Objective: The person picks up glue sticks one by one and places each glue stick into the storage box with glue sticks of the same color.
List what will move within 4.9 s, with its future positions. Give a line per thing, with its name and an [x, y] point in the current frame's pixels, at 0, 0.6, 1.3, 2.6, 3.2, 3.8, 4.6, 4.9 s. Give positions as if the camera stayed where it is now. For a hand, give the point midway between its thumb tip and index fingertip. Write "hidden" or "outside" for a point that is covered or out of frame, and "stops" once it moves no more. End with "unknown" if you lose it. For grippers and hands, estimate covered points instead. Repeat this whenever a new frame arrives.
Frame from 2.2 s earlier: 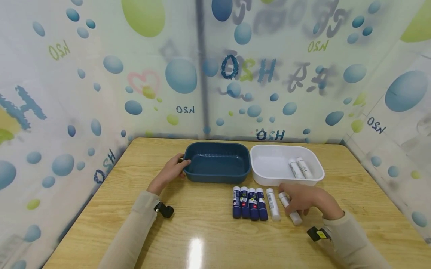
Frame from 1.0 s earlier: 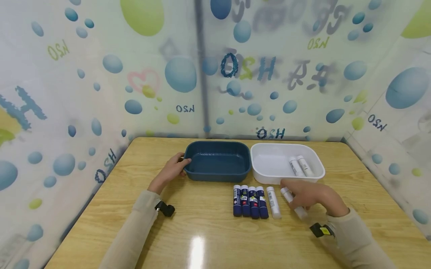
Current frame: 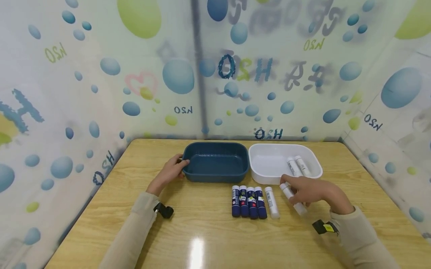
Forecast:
white glue stick: [293, 199] [292, 198] [291, 196] [290, 192] [290, 188] [293, 179] [291, 148] [291, 139]
right hand: [281, 197] [280, 196] [278, 192] [278, 187] [279, 183] [283, 173] [282, 142] [282, 134]

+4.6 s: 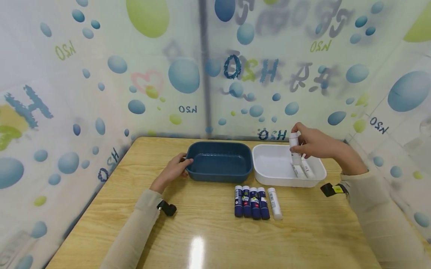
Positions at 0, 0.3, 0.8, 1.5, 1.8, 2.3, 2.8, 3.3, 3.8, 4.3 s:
white glue stick: [296, 149] [295, 140] [293, 137] [287, 153] [288, 160] [288, 162] [292, 167] [294, 169] stops
right hand: [286, 143] [287, 135] [285, 133] [280, 150] [279, 154] [279, 155] [284, 158] [286, 161] [285, 165] [285, 160]

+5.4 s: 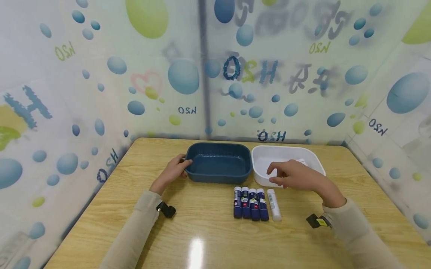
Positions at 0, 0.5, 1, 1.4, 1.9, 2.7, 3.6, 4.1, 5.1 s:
right hand: [266, 179] [262, 184] [264, 193] [263, 198] [265, 201] [268, 205] [267, 204] [266, 202] [264, 194]

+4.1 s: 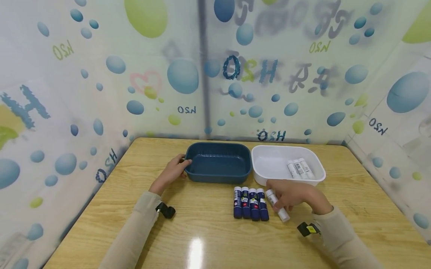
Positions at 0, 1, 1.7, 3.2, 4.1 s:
white glue stick: [277, 205] [274, 198] [278, 192] [280, 185] [277, 172]
right hand: [266, 202] [265, 194] [268, 188] [270, 180] [268, 168]

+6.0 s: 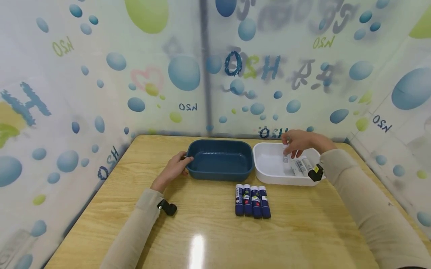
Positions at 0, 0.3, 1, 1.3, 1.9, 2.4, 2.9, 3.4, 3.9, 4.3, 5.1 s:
white glue stick: [287, 157] [288, 163] [289, 165] [289, 168] stops
right hand: [281, 151] [281, 155] [281, 158] [281, 162] [281, 164] [282, 160] [282, 154] [279, 162] [274, 169] [267, 178] [262, 185]

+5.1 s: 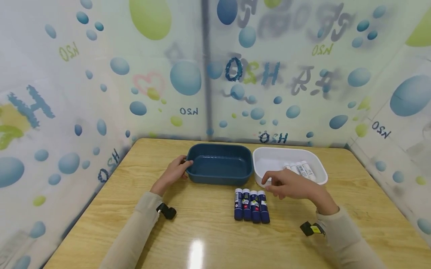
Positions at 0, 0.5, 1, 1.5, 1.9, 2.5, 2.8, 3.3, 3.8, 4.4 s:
right hand: [261, 188] [261, 193] [259, 196] [258, 199] [256, 199] [257, 201] stops

